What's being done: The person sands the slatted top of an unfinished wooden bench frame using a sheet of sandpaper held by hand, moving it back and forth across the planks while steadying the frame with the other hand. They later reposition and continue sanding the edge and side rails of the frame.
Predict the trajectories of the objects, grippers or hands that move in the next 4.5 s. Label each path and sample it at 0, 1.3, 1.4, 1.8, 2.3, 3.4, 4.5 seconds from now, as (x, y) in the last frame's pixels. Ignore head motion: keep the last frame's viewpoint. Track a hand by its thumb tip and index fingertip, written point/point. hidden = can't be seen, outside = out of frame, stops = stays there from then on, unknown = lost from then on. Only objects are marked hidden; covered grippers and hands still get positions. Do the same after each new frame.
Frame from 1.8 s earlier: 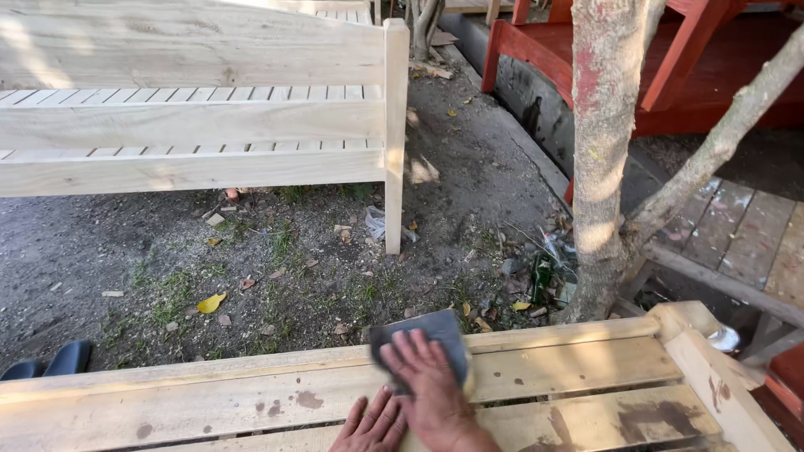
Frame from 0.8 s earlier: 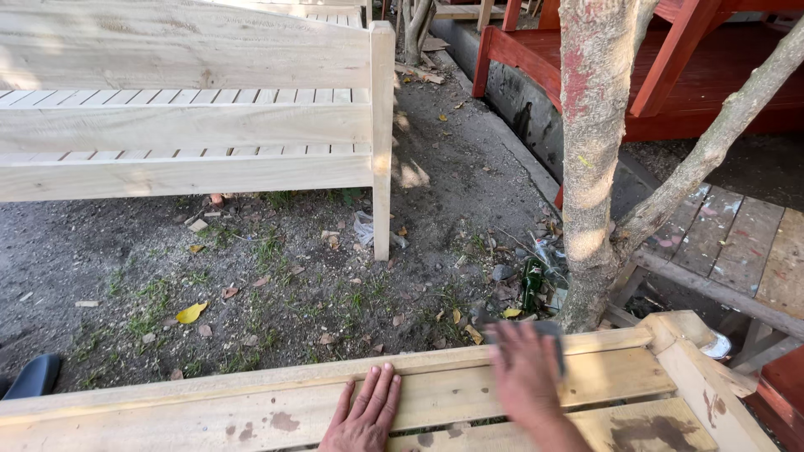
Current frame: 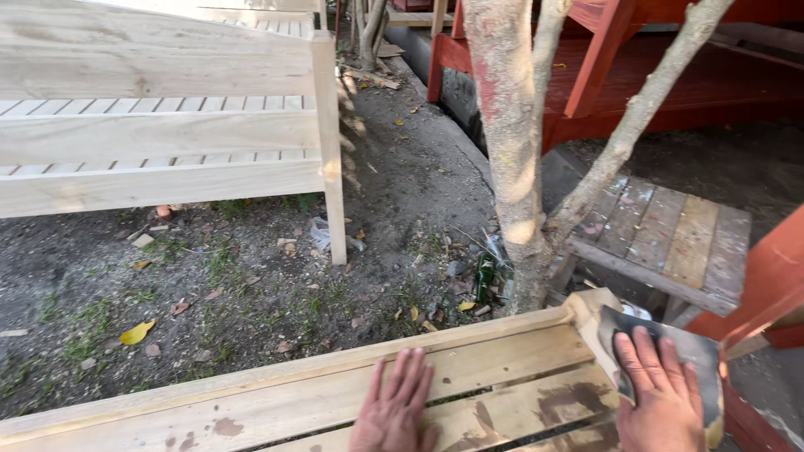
dark gray sandpaper sheet: (662, 367) (636, 413) (627, 406) (624, 381) (610, 335) (617, 341) (618, 332)
left hand: (436, 421)/(428, 356) (566, 386)/(567, 336) (575, 373)/(581, 319) (551, 353)/(561, 298) (548, 345)/(552, 307) (563, 347)/(555, 306) (562, 348)/(547, 312)
right hand: (617, 398)/(618, 347) (592, 416)/(613, 364) (585, 407)/(596, 351) (583, 394)/(590, 343) (569, 335)/(576, 303) (579, 325)/(576, 309) (580, 320)/(583, 310)

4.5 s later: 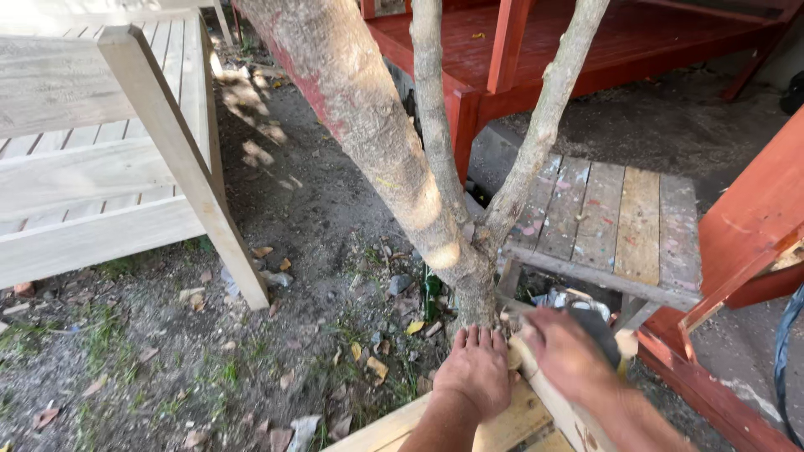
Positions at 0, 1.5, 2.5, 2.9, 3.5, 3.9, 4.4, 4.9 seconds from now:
dark gray sandpaper sheet: (572, 339) (574, 327) (553, 351) (561, 361) (577, 381) (573, 330) (574, 335) (572, 338)
left hand: (513, 374)/(492, 330) (512, 375)/(500, 315) (504, 375)/(491, 338) (504, 374)/(493, 348) (502, 377)/(492, 362) stops
right hand: (530, 333)/(532, 317) (574, 334)/(577, 339) (528, 389)/(507, 332) (539, 403)/(518, 347) (543, 416)/(519, 355) (524, 325)/(524, 310) (532, 325)/(540, 314) (525, 324)/(531, 314)

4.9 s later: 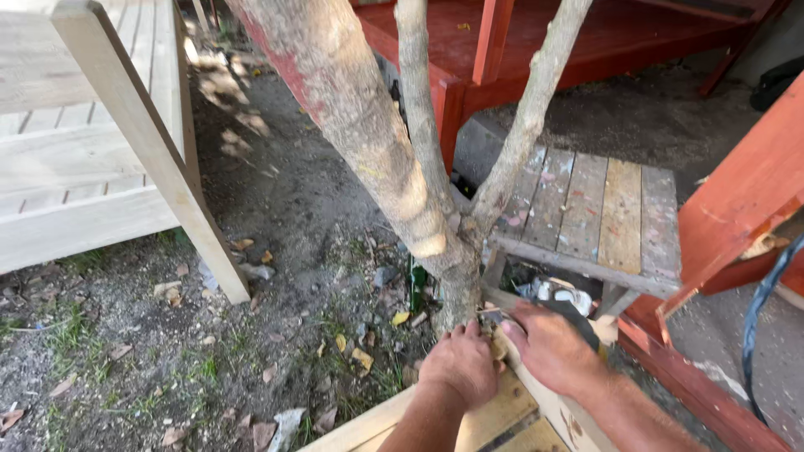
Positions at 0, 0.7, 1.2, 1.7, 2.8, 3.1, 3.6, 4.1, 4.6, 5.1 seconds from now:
dark gray sandpaper sheet: (555, 328) (562, 321) (542, 333) (560, 317) (546, 337) (558, 361) (569, 403) (564, 366) (643, 406) (569, 434)
left hand: (500, 366)/(481, 349) (500, 368)/(481, 348) (496, 364)/(481, 345) (495, 366)/(479, 346) (495, 368)/(476, 350) (490, 367)/(475, 347) (484, 365)/(471, 347) (500, 367)/(492, 315) (645, 388)/(626, 364) outside/(617, 440)
right hand: (510, 315)/(516, 305) (513, 312)/(520, 305) (508, 330)/(504, 304) (558, 318)/(564, 338) (537, 353)/(539, 317) (540, 398)/(527, 342) (540, 439)/(526, 384) (569, 377)/(562, 381) (691, 407)/(663, 389) outside

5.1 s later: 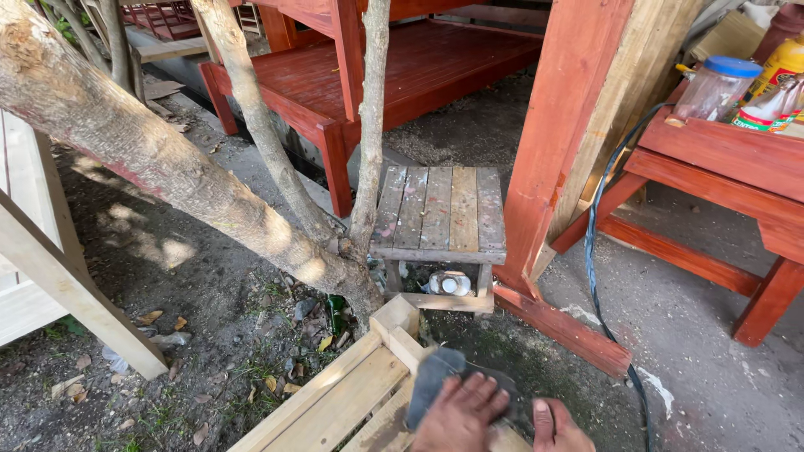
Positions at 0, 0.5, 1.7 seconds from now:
dark gray sandpaper sheet: (460, 392) (503, 437) (487, 439)
left hand: (493, 423)/(494, 384) (540, 451)/(534, 418) outside/(523, 436)
right hand: (543, 403)/(543, 399) (578, 415)/(572, 404) (565, 430)/(555, 419)

